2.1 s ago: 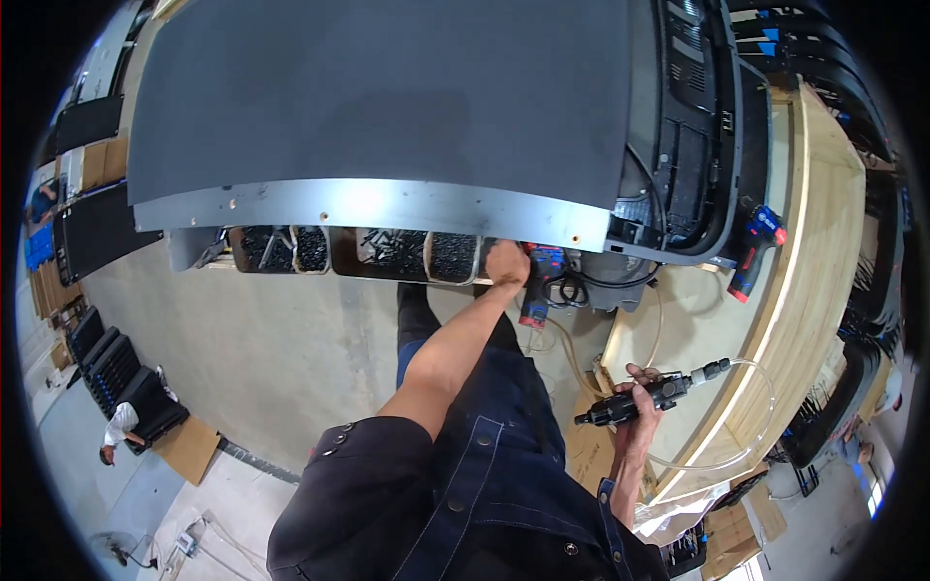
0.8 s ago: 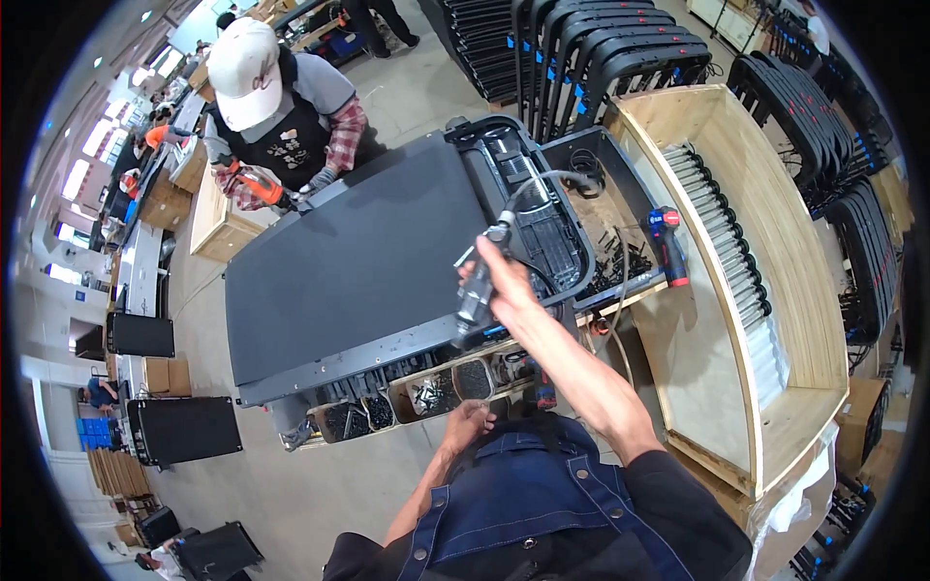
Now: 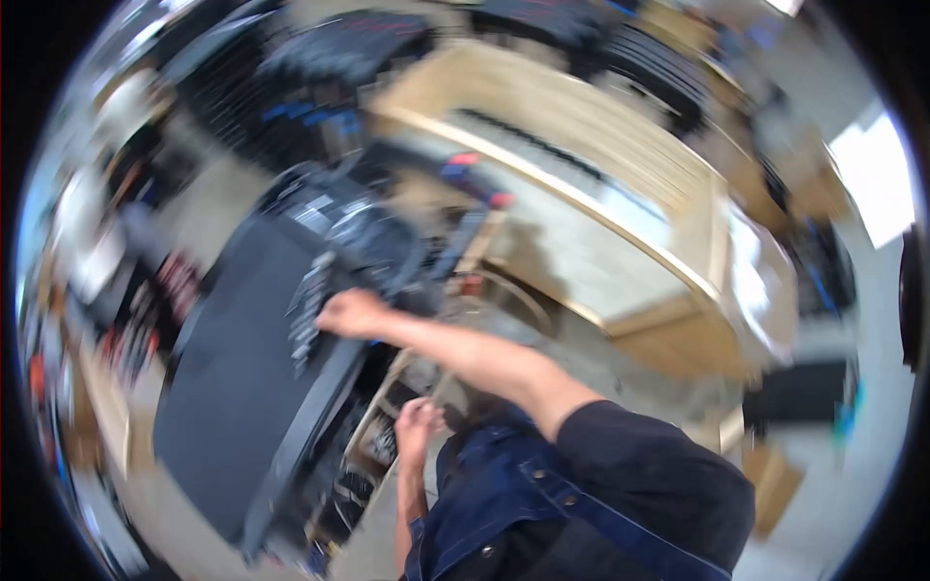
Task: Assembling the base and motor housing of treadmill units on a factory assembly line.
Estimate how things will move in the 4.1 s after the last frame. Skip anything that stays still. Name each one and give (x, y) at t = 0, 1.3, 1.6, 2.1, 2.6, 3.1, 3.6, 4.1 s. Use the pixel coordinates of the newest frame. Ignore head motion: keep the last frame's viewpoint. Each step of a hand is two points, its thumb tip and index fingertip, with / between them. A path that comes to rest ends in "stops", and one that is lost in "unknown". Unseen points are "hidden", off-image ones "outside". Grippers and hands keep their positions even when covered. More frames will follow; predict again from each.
crumpled clear plastic sheet: hidden (765, 307) (804, 285) (794, 291) (773, 293) (778, 290) (787, 287) (790, 295)
left hand: (430, 406)/(431, 401) (730, 301)/(727, 315) (758, 291)/(754, 300) (777, 275)/(765, 273) (766, 294)/(756, 300) (766, 276)/(752, 278) (787, 275)/(781, 279) (785, 297)/(780, 292)
right hand: (325, 322)/(336, 325) (777, 286)/(780, 283) (814, 289)/(809, 291) (813, 289)/(810, 288) (799, 296)/(802, 290) (792, 295)/(788, 297) (799, 293)/(797, 281) (797, 294)/(794, 283)

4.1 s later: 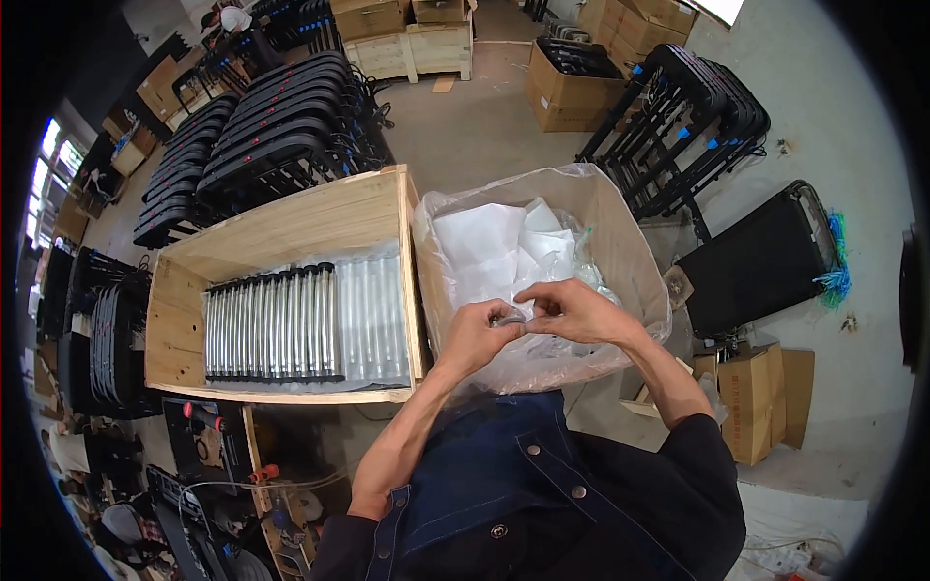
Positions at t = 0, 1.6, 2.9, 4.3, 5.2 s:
crumpled clear plastic sheet: (516, 337) (546, 335) hidden hidden hidden
small scrap of clear plastic: hidden (525, 265) (270, 576) (246, 571) (243, 580)
left hand: (521, 331)/(513, 322) (464, 290)/(464, 275) outside/(273, 571) (249, 572)/(251, 566) outside/(247, 576)
right hand: (534, 321)/(522, 298) (524, 265)/(517, 264) (269, 574)/(265, 569) (242, 571)/(242, 571) outside/(245, 580)

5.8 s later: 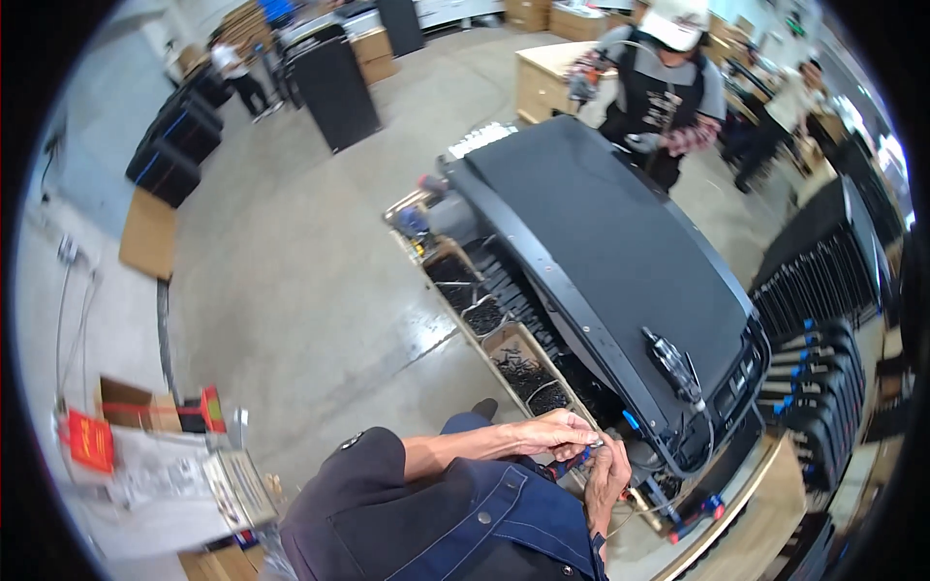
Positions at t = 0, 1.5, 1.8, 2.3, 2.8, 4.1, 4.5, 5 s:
black pneumatic screwdriver with air hose: (674, 367) (671, 366) (671, 367) (619, 454) (623, 462) (539, 537) (558, 556) (548, 541)
small scrap of clear plastic: (596, 443) (527, 369) (534, 351) (607, 380) (613, 418) (567, 494) (597, 522) hidden
left hand: (596, 434)/(586, 446) (531, 375)/(531, 377) (533, 357)/(535, 358) (606, 375)/(601, 376) (609, 415)/(610, 410) (566, 491)/(566, 487) (606, 520)/(596, 522) (589, 491)/(582, 496)
right hand: (594, 445)/(598, 435) (653, 372)/(676, 344) (652, 374)/(673, 351) (595, 470)/(625, 436) (599, 481)/(635, 451) (526, 532)/(539, 528) (555, 552)/(557, 548) (540, 557)/(533, 551)

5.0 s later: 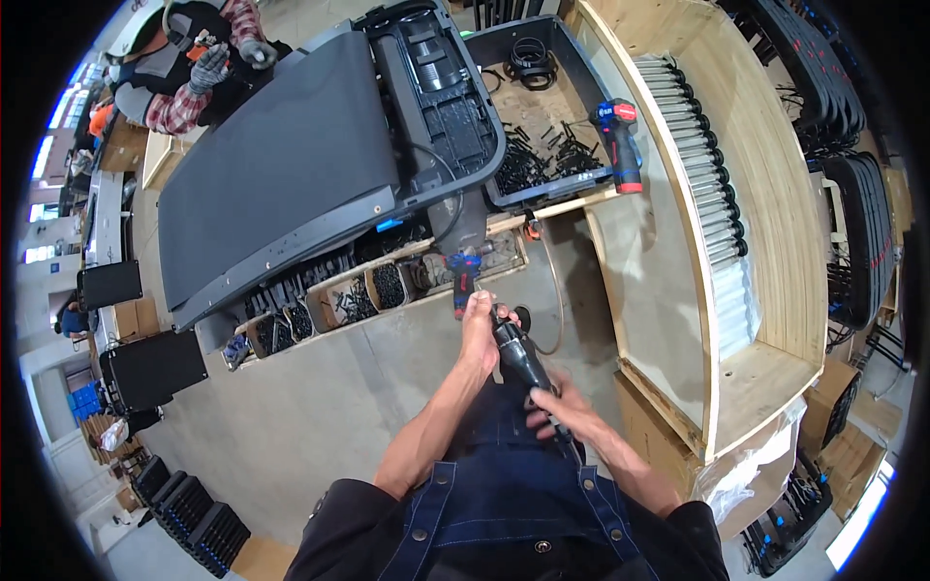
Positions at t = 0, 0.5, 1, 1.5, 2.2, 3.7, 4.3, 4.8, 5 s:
black pneumatic screwdriver with air hose: (525, 365) (521, 349) (515, 358) (513, 344) (516, 351) (530, 355) (497, 364) (461, 355) (427, 325)
small scrap of clear plastic: hidden hidden hidden hidden hidden (503, 312) (448, 332) hidden hidden
left hand: (485, 290)/(493, 297) (502, 288)/(509, 293) (503, 304)/(506, 310) (499, 300)/(504, 303) (503, 305)/(510, 312) (501, 314)/(511, 314) (442, 328)/(448, 329) (424, 355)/(442, 342) (381, 341)/(397, 330)
right hand: (534, 387)/(539, 379) (532, 376)/(525, 390) (525, 373)/(518, 388) (523, 363)/(516, 374) (521, 366)/(520, 372) (553, 366)/(531, 392) (526, 365)/(530, 394) (478, 365)/(499, 331) (444, 372)/(432, 348)

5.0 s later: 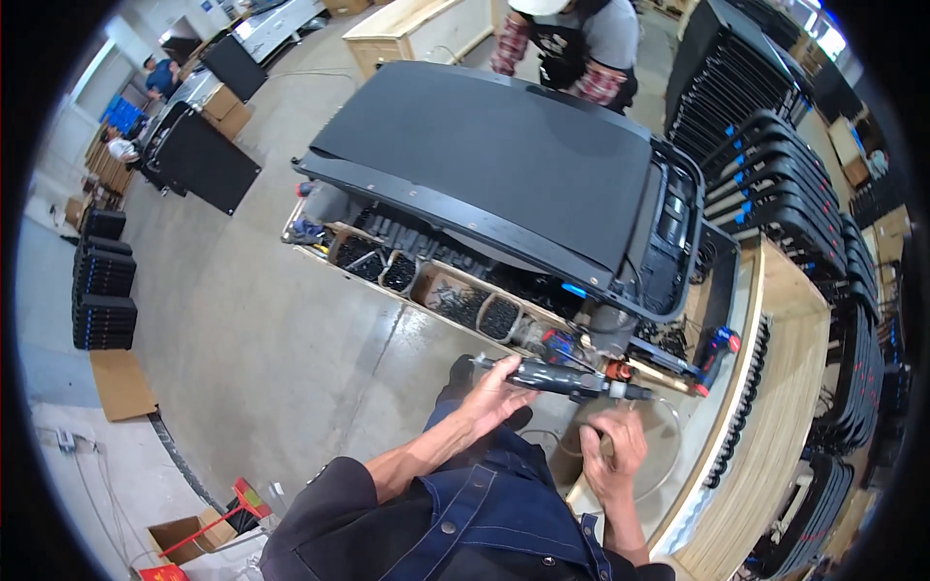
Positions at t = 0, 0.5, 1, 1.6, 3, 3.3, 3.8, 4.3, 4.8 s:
black pneumatic screwdriver with air hose: (558, 379) (492, 315) (484, 269) (543, 413) (479, 224) (475, 228) (400, 135) (375, 134) (393, 151)
small scrap of clear plastic: hidden hidden hidden hidden (411, 260) (434, 250) hidden hidden hidden
small black bolt: hidden hidden hidden hidden (410, 271) (418, 248) (437, 206) hidden hidden
left hand: (517, 361)/(528, 363) (475, 311)/(499, 299) (464, 275)/(499, 276) (364, 264)/(359, 260) (405, 276)/(417, 271) (416, 252)/(417, 243) (435, 204)/(439, 212) (396, 200)/(412, 219) (384, 197)/(397, 210)
right hand: (581, 421)/(601, 402) (548, 334)/(574, 316) (534, 277)/(544, 266) (585, 407)/(582, 398) (511, 231)/(527, 222) (520, 224)/(534, 219) (419, 154)/(441, 134) (394, 169)/(393, 144) (405, 181)/(415, 153)

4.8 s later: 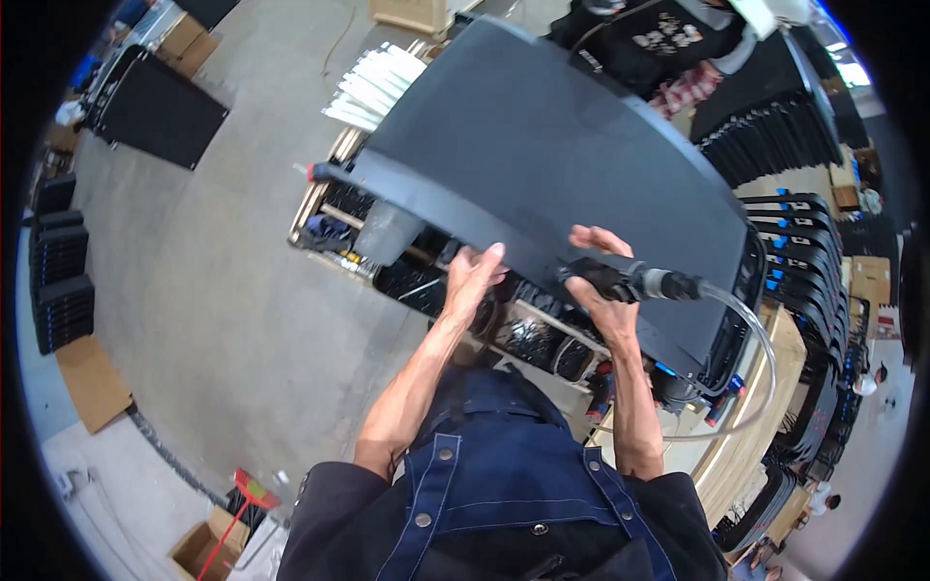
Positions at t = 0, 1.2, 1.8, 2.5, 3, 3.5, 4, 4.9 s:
black pneumatic screwdriver with air hose: (610, 280) (615, 279) (615, 279) (612, 280) (606, 253) (588, 253) (585, 263) (575, 274)
small scrap of clear plastic: hidden hidden hidden hidden (556, 259) (543, 262) (542, 271) (537, 279)
flat silver wrench: hidden (446, 405) (547, 379) (494, 357) (522, 326) (534, 330) (541, 330) (539, 325)
left hand: (493, 249)/(492, 251) (473, 343)/(476, 353) (557, 382)/(545, 371) (528, 303)/(524, 310) (558, 276)/(563, 280) (562, 284)/(559, 279) (560, 282)/(557, 284) (558, 275)/(553, 275)
right hand: (573, 279)/(591, 241) (503, 324)/(497, 320) (572, 378)/(564, 370) (583, 303)/(627, 252) (573, 278)/(617, 237) (575, 280)/(606, 239) (577, 279)/(606, 235) (577, 296)/(602, 252)

